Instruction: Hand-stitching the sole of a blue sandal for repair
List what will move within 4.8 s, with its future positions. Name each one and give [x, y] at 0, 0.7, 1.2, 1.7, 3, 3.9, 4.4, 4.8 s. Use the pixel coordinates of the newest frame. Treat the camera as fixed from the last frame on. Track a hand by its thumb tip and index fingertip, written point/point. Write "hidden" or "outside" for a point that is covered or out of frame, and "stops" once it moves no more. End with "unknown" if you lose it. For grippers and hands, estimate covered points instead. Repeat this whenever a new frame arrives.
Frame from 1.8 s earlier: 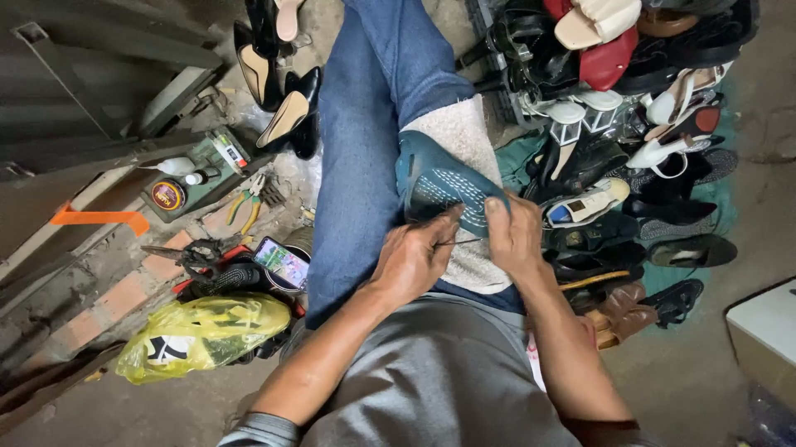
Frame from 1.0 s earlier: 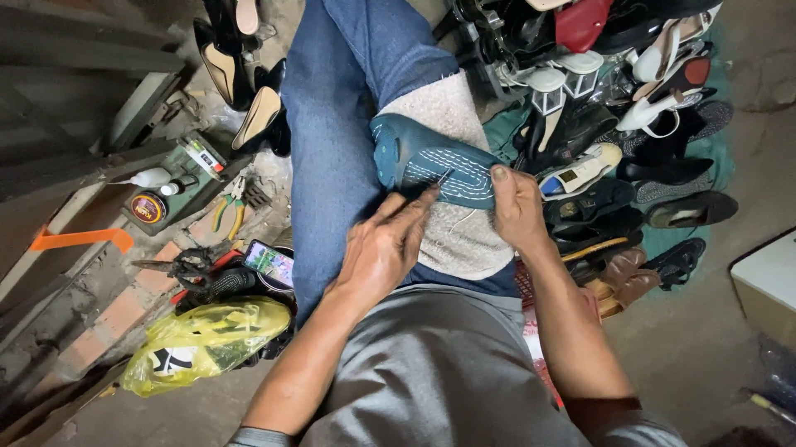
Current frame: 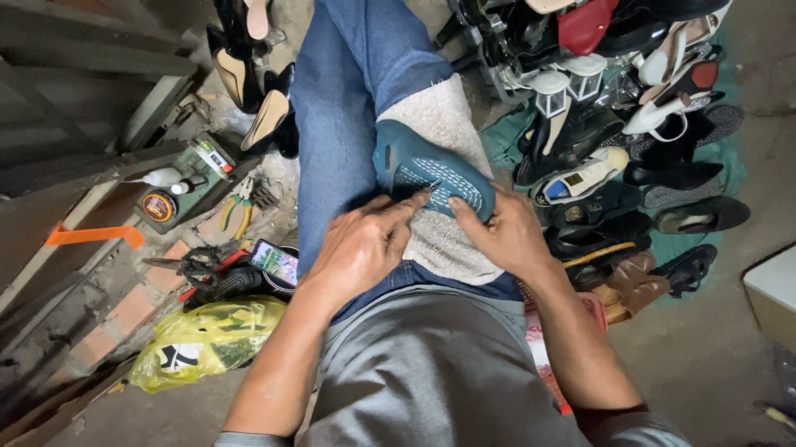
blue sandal: [433, 171] [425, 176] [406, 182] [405, 181] [413, 177] stops
stitching awl: [428, 191] [422, 201] [399, 202] [400, 201] [363, 211] [405, 180] [376, 237] [328, 227]
white thread: hidden hidden [437, 201] [439, 194] [402, 191] [412, 181] [406, 203] [377, 196]
left hand: [400, 222]/[430, 202] [411, 212]/[437, 200] [392, 214]/[395, 215] [408, 207]/[391, 208] [387, 208]/[377, 188] [413, 193]/[413, 184] [386, 249]/[393, 247] [354, 218]/[352, 197]
right hand: [453, 208]/[479, 224] [440, 223]/[458, 218] [459, 194]/[457, 178] [461, 199]/[452, 184] [490, 209]/[473, 175] [452, 207]/[463, 214] [472, 188]/[481, 208] [511, 169]/[519, 155]

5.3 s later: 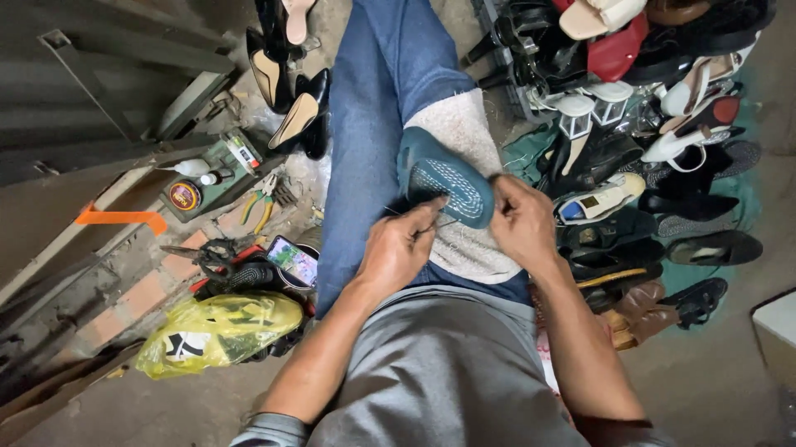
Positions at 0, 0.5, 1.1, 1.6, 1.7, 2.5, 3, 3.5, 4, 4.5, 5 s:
blue sandal: [444, 179] [453, 179] [468, 176] [472, 173] [472, 173] [463, 178] [454, 179] [436, 180] [415, 198] [425, 207] [443, 242]
stitching awl: [433, 228] [455, 237] [451, 207] [482, 190] [482, 190] [462, 202] [458, 201] hidden hidden hidden hidden
white thread: [438, 206] [470, 225] [481, 234] hidden hidden hidden hidden hidden [432, 205] [452, 240] [465, 236]
left hand: [431, 230]/[448, 206] [446, 234]/[466, 207] [444, 230]/[458, 197] [459, 221]/[477, 203] [459, 222]/[478, 203] [428, 226]/[460, 213] [446, 218]/[473, 204] [434, 217]/[426, 221] [395, 222]/[402, 207] [411, 236]/[416, 221] [430, 276]/[438, 261]
right hand: [486, 199]/[499, 211] [514, 203]/[497, 177] [532, 184]/[528, 223] [541, 181]/[526, 221] [541, 181]/[525, 220] [477, 216]/[498, 229] [472, 218]/[489, 220] [515, 192]/[511, 166] [453, 240]/[450, 199] [509, 264]/[492, 272] [485, 253]/[476, 228]

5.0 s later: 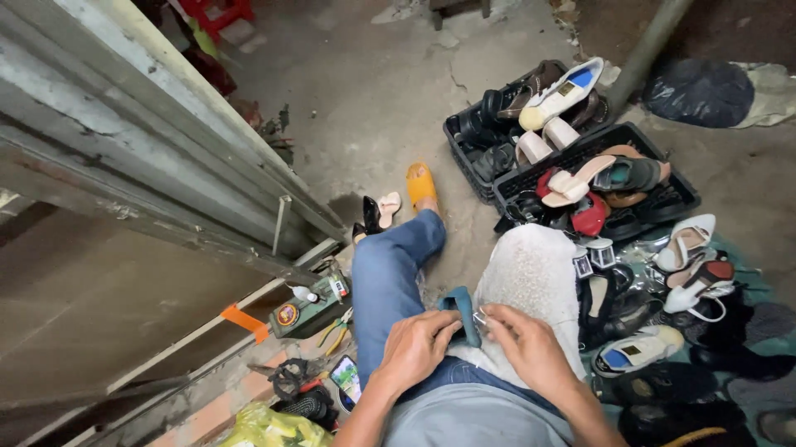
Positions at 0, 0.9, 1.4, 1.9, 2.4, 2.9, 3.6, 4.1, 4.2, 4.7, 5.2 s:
blue sandal: [461, 313] [479, 296] [478, 293] [490, 288] [488, 285] [497, 302] [490, 287] [500, 284] [499, 284] [498, 287] [493, 287]
stitching awl: hidden hidden [434, 297] [462, 290] [453, 286] [469, 315] [459, 280] [478, 293] [480, 294] [486, 295] [463, 298]
white thread: [478, 318] [498, 301] [464, 293] [483, 295] [477, 276] hidden hidden [493, 287] [495, 288] [499, 289] [489, 292]
left hand: [453, 329]/[458, 323] [469, 301]/[470, 299] [465, 296]/[425, 313] [482, 294]/[475, 270] [469, 287]/[469, 288] [487, 314]/[474, 322] [478, 278]/[470, 276] [482, 293]/[493, 288] [483, 293]/[493, 288] [493, 294]/[496, 288] [476, 300]/[482, 297]
right hand: [492, 329]/[485, 315] [507, 318]/[500, 295] [509, 299]/[503, 288] [540, 322]/[533, 319] [499, 290]/[506, 275] [515, 314]/[515, 306] [562, 296]/[542, 290] [522, 292]/[520, 287] [522, 291]/[518, 290] [523, 290]/[524, 301] [512, 295]/[520, 303]

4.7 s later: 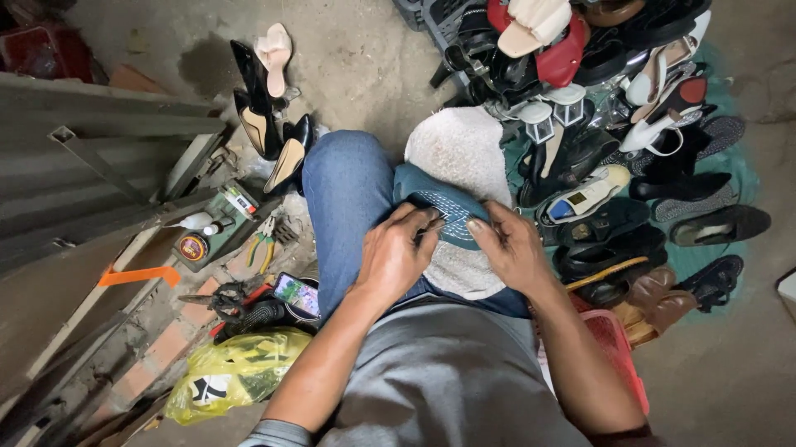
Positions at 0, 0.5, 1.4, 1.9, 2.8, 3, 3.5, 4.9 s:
stitching awl: [425, 231] [395, 251] [384, 279] [411, 245] [439, 256] [444, 258] [430, 235] [452, 218]
white thread: [442, 222] [428, 236] [426, 254] [354, 231] [488, 229] [469, 250] [451, 233] hidden
left hand: [434, 230]/[437, 218] [412, 249]/[419, 244] [409, 289]/[410, 292] [424, 254]/[422, 230] [428, 246]/[448, 228] [430, 248]/[449, 227] [430, 247]/[437, 213] [431, 253]/[450, 229]
right hand: [473, 222]/[474, 230] [458, 236]/[469, 239] [488, 218]/[489, 232] [516, 211]/[526, 192] [556, 210]/[546, 237] [478, 242]/[469, 228] [502, 218]/[492, 233] [503, 213]/[489, 228]

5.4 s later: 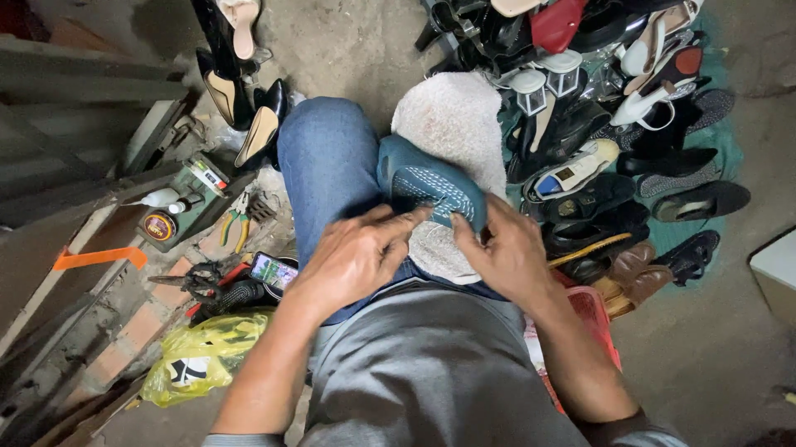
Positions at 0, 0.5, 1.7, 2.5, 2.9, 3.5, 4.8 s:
blue sandal: [430, 184] [426, 181] [422, 190] [419, 190] [412, 196] [424, 194] [424, 194]
stitching awl: [427, 211] [440, 210] hidden hidden [392, 227] [363, 242] [357, 254]
white thread: hidden hidden hidden hidden [424, 216] [412, 221] [416, 230]
left hand: [399, 239]/[432, 217] [418, 221]/[449, 206] [420, 215]/[412, 226] [421, 213]/[417, 226] [416, 232]/[378, 238] [392, 238]/[369, 256] [384, 256]/[390, 256]
right hand: [456, 217]/[463, 223] [454, 219]/[467, 223] [473, 224]/[463, 185] [468, 220]/[454, 191] [467, 223]/[462, 184] [517, 221]/[501, 232] [529, 192]/[533, 208]

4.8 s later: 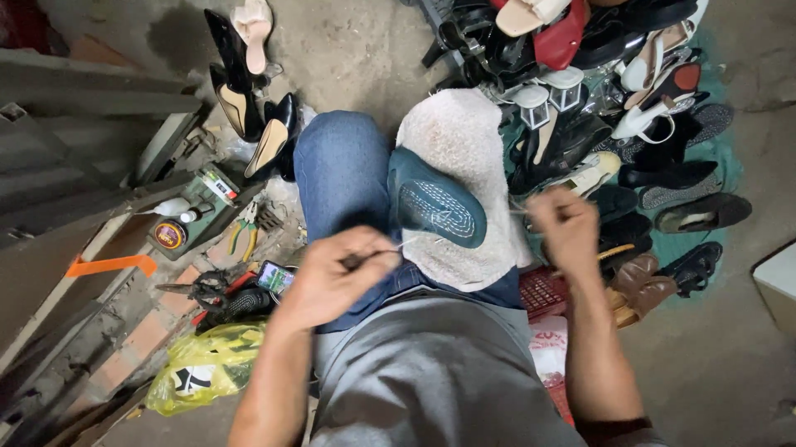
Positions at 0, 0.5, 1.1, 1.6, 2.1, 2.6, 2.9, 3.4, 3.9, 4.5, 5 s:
blue sandal: [435, 199] [428, 199] [431, 196] [442, 193] [446, 187] [446, 186] [440, 193] [439, 195] [435, 199] [435, 199] [414, 209]
stitching awl: [363, 257] [419, 252] [441, 262] [450, 250] [450, 211] [454, 211] [444, 219] [449, 220] hidden hidden [347, 243]
white thread: [420, 236] [419, 233] [529, 231] hidden hidden hidden hidden hidden hidden hidden [394, 232]
left hand: [390, 260]/[395, 260] [421, 244]/[421, 251] [434, 252]/[451, 231] [442, 246]/[458, 223] [433, 242]/[446, 225] [432, 239]/[452, 223] [413, 241]/[442, 227] [428, 237]/[449, 225] [426, 230]/[420, 234] [437, 228]/[428, 234] [389, 251]/[335, 262]
right hand: [531, 201]/[535, 217] [464, 225]/[464, 219] [560, 216]/[543, 235] [486, 225]/[482, 235] [504, 213]/[491, 231] [504, 211]/[491, 229] [458, 229]/[471, 230] [459, 235]/[472, 237] [467, 226]/[466, 223] [474, 225]/[465, 208] [458, 233]/[447, 215]

